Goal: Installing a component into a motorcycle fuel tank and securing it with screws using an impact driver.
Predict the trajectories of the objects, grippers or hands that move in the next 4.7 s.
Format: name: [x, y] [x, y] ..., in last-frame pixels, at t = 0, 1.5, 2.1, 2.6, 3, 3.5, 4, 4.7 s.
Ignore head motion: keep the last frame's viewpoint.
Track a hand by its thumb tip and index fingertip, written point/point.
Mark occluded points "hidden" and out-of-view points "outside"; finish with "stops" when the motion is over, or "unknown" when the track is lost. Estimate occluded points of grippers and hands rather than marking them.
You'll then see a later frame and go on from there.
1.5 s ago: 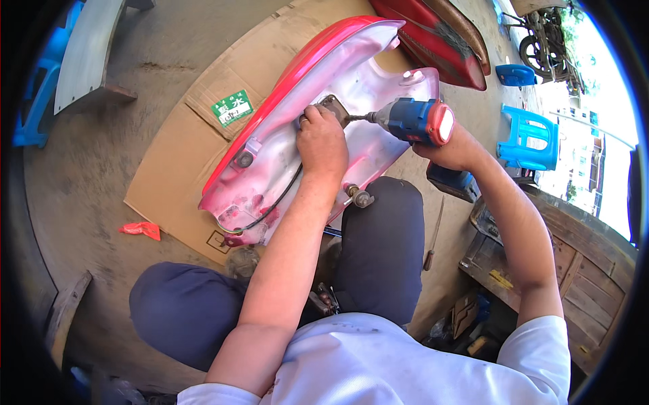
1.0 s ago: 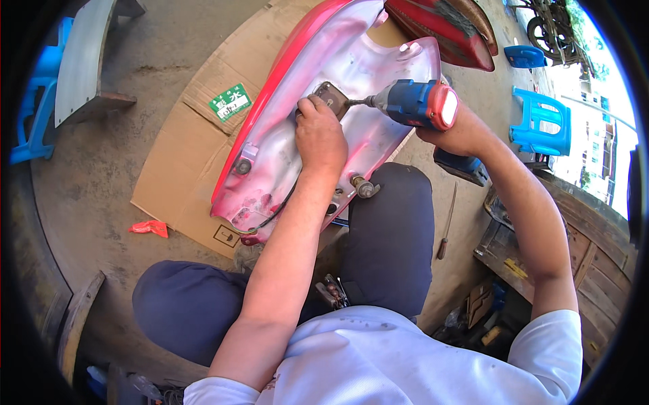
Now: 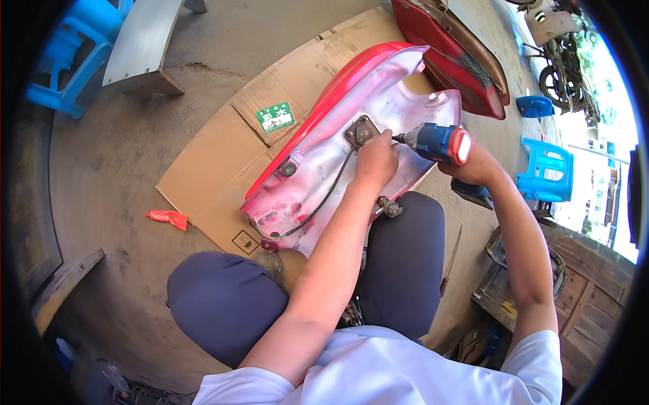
blue and red cordless impact driver: [439, 144] [426, 101] [430, 115] [455, 148] [449, 149] [431, 141] [425, 162] [420, 158]
red motorcycle fuel tank with pale underside: [343, 152] [339, 151] [333, 167] [333, 167] [333, 167] [347, 154] stops
left hand: [395, 147]/[391, 134] [362, 144]/[358, 129] [394, 130]/[377, 111] [411, 160]/[397, 144] [405, 163]/[390, 146] [356, 146]/[353, 124] [350, 148]/[352, 127] [350, 149]/[349, 124]
right hand: [442, 165]/[438, 145] [430, 130]/[430, 122] [432, 145]/[428, 126] [450, 176]/[449, 163] [443, 176]/[442, 161] [437, 168]/[431, 153] [427, 184]/[426, 171] [425, 181]/[425, 165]

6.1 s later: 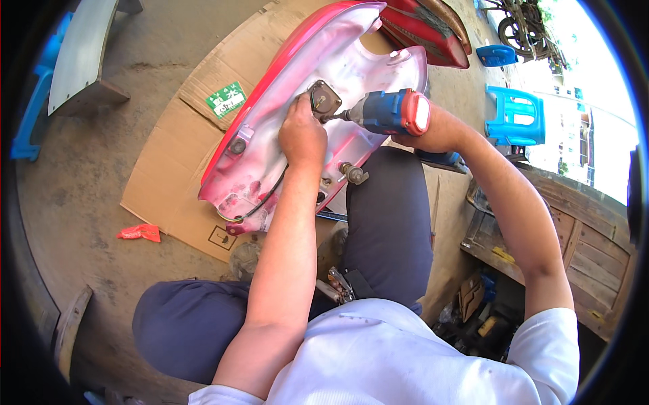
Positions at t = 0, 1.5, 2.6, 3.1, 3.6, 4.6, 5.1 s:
blue and red cordless impact driver: [392, 113] [429, 105] [398, 108] [393, 116] [390, 114] [382, 82] [362, 83]
left hand: [312, 116]/[306, 93] [384, 118]/[366, 102] [339, 109]/[337, 101] [317, 121]/[310, 93] [327, 120]/[327, 105] [347, 101]/[336, 84] [339, 101]/[321, 83]
right hand: [398, 140]/[388, 122] [423, 134]/[421, 120] [408, 135]/[398, 112] [395, 137]/[389, 118] [399, 139]/[392, 123] [405, 109]/[394, 89] [379, 107]/[371, 82]

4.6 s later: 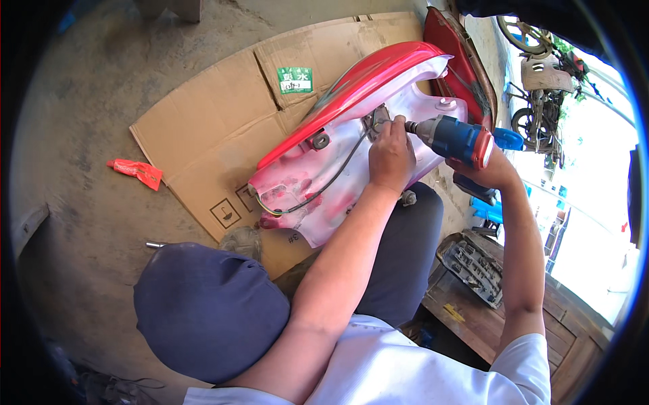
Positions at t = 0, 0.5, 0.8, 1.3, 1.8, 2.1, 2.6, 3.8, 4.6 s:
blue and red cordless impact driver: [458, 142] [448, 136] [444, 128] [437, 130] [450, 137] [496, 219] [446, 242] [434, 236] [434, 236]
red motorcycle fuel tank with pale underside: [352, 147] [354, 146] [350, 143] [347, 140] [350, 139] [350, 134] [350, 134] [349, 124] [346, 147]
left hand: [404, 137]/[403, 119] [397, 134]/[390, 111] [373, 132]/[366, 107] [374, 133]/[370, 108] [395, 122]/[396, 110] [487, 176]/[494, 170] [425, 68]/[421, 56] [368, 99]/[373, 46] [284, 127]/[274, 107]
right hand: [453, 166]/[450, 146] [434, 156]/[436, 133] [435, 157]/[434, 139] [431, 155]/[429, 134] [444, 168]/[446, 146] [477, 217]/[483, 204] [450, 229]/[454, 225] [443, 218]/[424, 212] [386, 144]/[403, 119]

